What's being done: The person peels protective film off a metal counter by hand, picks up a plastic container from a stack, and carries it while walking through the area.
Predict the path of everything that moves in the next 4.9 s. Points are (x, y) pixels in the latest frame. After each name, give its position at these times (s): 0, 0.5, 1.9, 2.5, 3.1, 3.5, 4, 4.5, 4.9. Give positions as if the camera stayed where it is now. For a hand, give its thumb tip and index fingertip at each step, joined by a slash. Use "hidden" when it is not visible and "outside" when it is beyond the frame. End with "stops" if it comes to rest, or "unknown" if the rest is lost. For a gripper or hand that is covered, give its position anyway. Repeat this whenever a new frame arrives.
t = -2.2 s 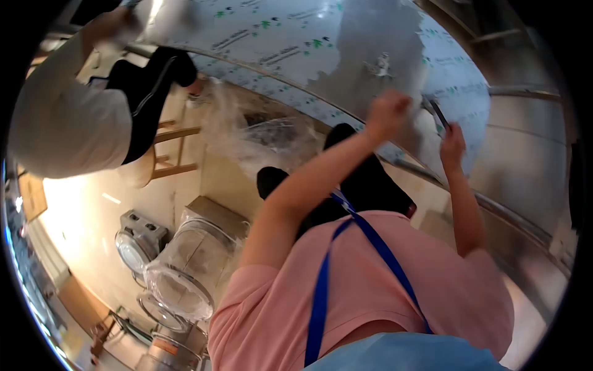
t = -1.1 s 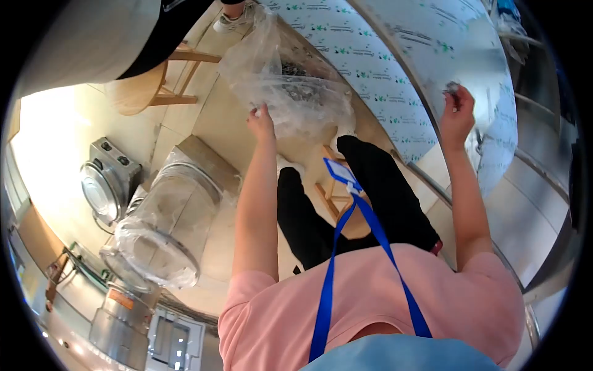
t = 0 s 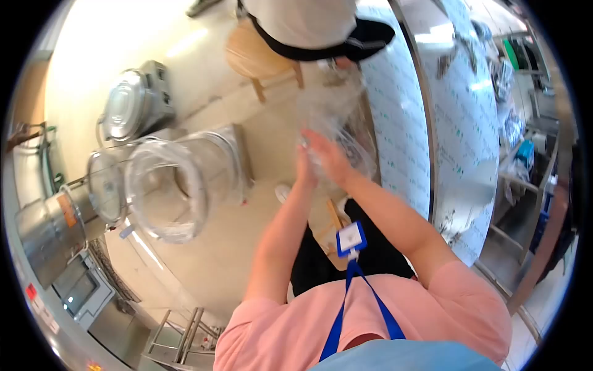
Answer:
left hand: (303, 145)/(316, 140) (123, 240)/(124, 235) (96, 123)/(103, 116) (95, 48)/(101, 45) (71, 32)/(74, 27) (80, 23)/(82, 21) unknown
right hand: (313, 146)/(306, 140) (414, 176)/(418, 171) unknown

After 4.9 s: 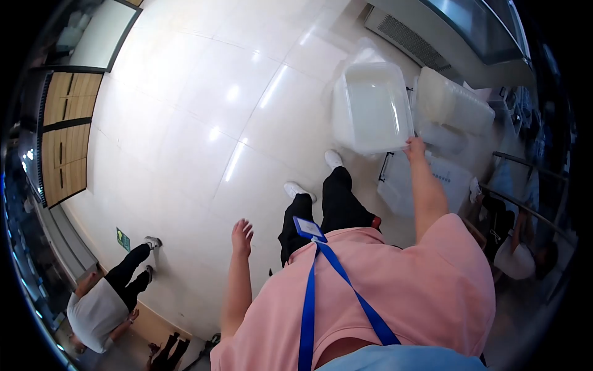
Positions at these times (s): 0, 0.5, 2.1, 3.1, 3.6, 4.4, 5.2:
clear plastic container: (377, 108) (370, 111) (168, 280) (108, 270) (81, 254) hidden (44, 190)
left hand: (245, 222)/(247, 220) (359, 141)/(352, 136) (161, 284)/(163, 281) (97, 268)/(97, 267) (76, 255)/(76, 255) (53, 224)/(55, 224) (39, 193)/(40, 192)
right hand: (406, 139)/(410, 137) (413, 131)/(411, 132) (102, 163)/(104, 158) (64, 222)/(64, 219) (58, 213)/(59, 210) (51, 189)/(53, 190) (41, 169)/(41, 168)

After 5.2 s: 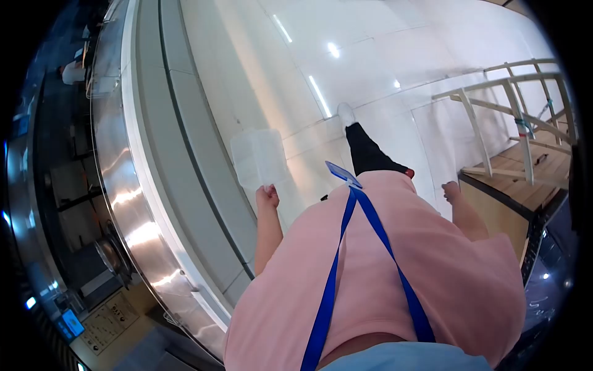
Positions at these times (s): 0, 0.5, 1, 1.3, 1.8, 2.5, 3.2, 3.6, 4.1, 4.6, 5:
clear plastic container: (258, 160) (189, 22) outside outside outside outside outside hidden hidden hidden hidden
left hand: (262, 185)/(267, 183) (192, 35)/(190, 40) outside outside outside outside outside unknown
right hand: (440, 184)/(443, 184) outside outside outside outside outside outside outside unknown

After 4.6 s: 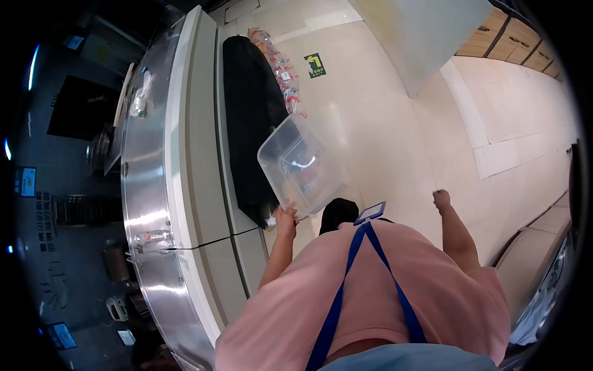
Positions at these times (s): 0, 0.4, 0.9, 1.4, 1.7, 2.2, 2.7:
clear plastic container: (301, 166) (265, 55) (250, 4) outside outside (182, 7) (162, 18)
left hand: (293, 210)/(291, 200) (259, 75)/(258, 74) (246, 9)/(244, 14) outside outside (183, 6)/(183, 9) (163, 16)/(163, 19)
right hand: (433, 193)/(434, 193) (390, 93)/(395, 94) outside/(336, 1) outside outside outside outside

